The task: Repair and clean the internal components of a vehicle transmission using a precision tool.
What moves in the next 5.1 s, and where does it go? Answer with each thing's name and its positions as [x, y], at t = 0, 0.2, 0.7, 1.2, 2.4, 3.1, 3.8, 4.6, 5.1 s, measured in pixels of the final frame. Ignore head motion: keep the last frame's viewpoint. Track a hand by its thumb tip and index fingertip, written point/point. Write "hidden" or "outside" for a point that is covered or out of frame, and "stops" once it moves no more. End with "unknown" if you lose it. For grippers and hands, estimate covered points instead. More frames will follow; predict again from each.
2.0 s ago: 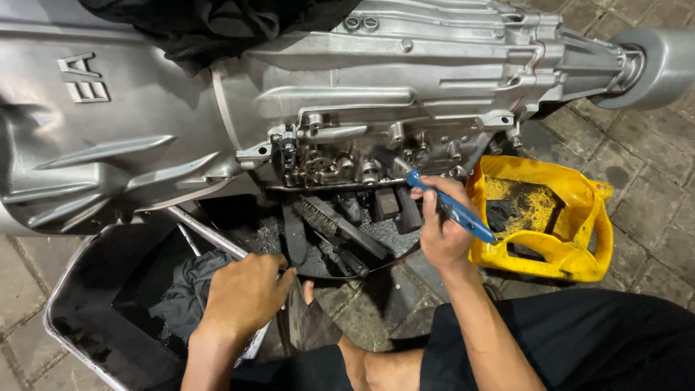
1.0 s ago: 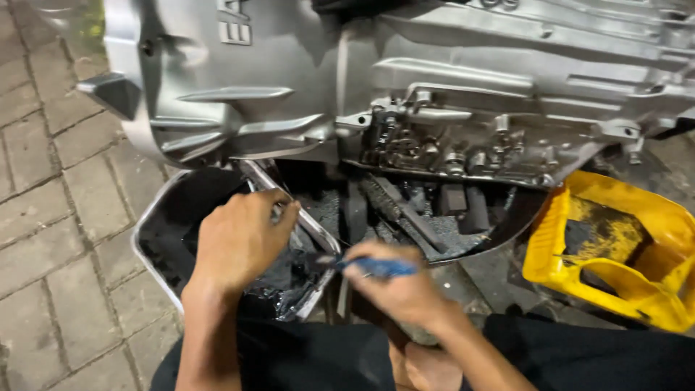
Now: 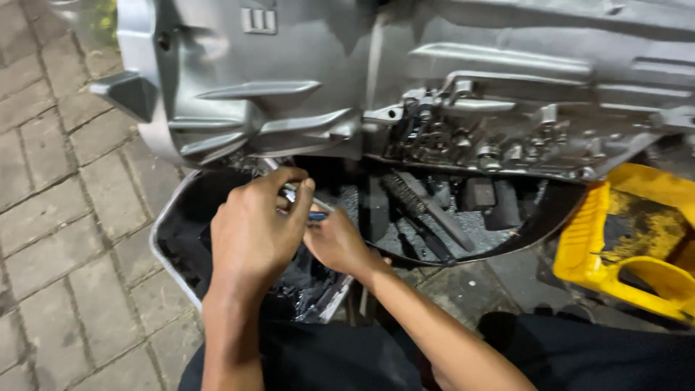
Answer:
blue-handled paintbrush: [314, 216] [353, 212] [497, 204] [447, 209] [475, 227] [465, 226] [442, 220] [452, 231] [438, 234]
left hand: [309, 189]/[310, 182] [315, 191]/[317, 184] [318, 208]/[319, 205] [324, 209]/[320, 209] [326, 215]/[321, 215] [331, 218]/[321, 214] [332, 221]/[322, 219] [334, 222]/[325, 218] [335, 223]/[322, 230]
right hand: [303, 223]/[299, 211] [341, 216]/[334, 205] [493, 206]/[483, 194] [433, 207]/[434, 200] [468, 227]/[461, 219] [460, 228]/[447, 222] [440, 218]/[429, 218] [432, 224]/[437, 217] [420, 228]/[420, 224]

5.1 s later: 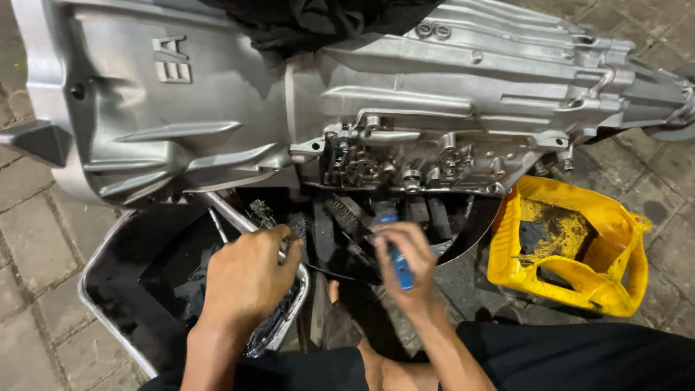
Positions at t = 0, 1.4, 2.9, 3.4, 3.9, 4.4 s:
blue-handled paintbrush: [393, 244] [409, 233] [405, 226] [399, 231] [376, 233] [366, 226]
right hand: [376, 241]/[376, 238] [392, 228]/[391, 226] [393, 229]/[396, 222] [392, 241]/[397, 224] [368, 239]/[371, 224] [356, 230]/[361, 229]

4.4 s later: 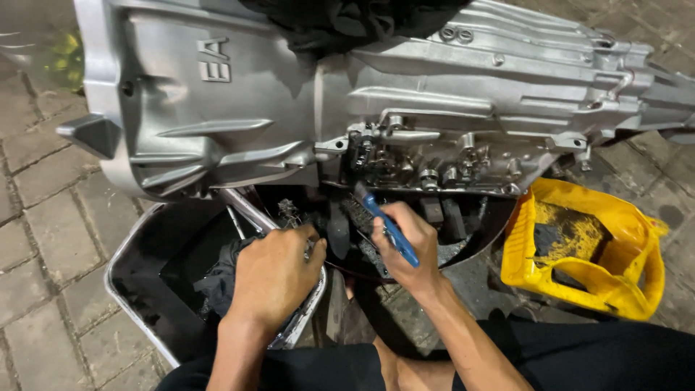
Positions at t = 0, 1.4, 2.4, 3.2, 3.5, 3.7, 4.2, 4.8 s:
blue-handled paintbrush: [383, 220] [373, 222] [379, 215] [386, 231] [382, 227] [382, 216] [386, 226] [428, 220]
right hand: [374, 224]/[378, 224] [364, 224]/[368, 220] [371, 223]/[376, 207] [377, 228]/[375, 222] [372, 226]/[373, 221] [372, 217]/[368, 209] [377, 234]/[373, 227] [424, 225]/[413, 221]

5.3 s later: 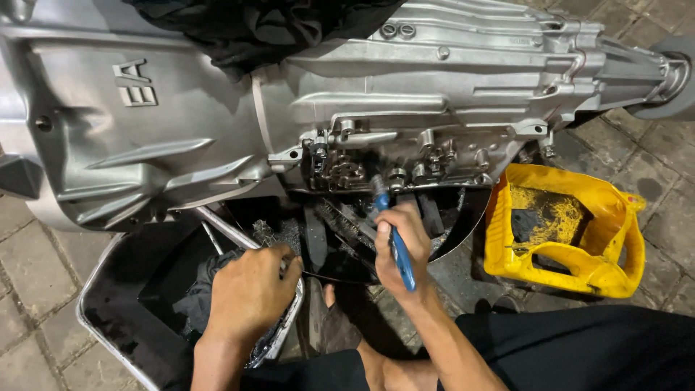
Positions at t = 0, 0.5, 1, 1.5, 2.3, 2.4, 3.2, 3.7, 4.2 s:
blue-handled paintbrush: [391, 226] [436, 221] [424, 207] [455, 220] [464, 227] [466, 208] [462, 210] [403, 275] [287, 337]
left hand: [295, 259]/[287, 273] [297, 260]/[288, 271] [300, 258]/[290, 267] [298, 259]/[293, 263] [300, 258]/[294, 264] [301, 260]/[293, 264] [303, 261]/[295, 266] [284, 251]/[280, 257] [267, 244]/[268, 244]
right hand: [380, 225]/[376, 223] [427, 214]/[416, 218] [411, 214]/[402, 208] [437, 212]/[431, 219] [452, 221]/[441, 222] [460, 211]/[448, 207] [453, 215]/[440, 216] [386, 283]/[386, 277] [282, 345]/[276, 335]

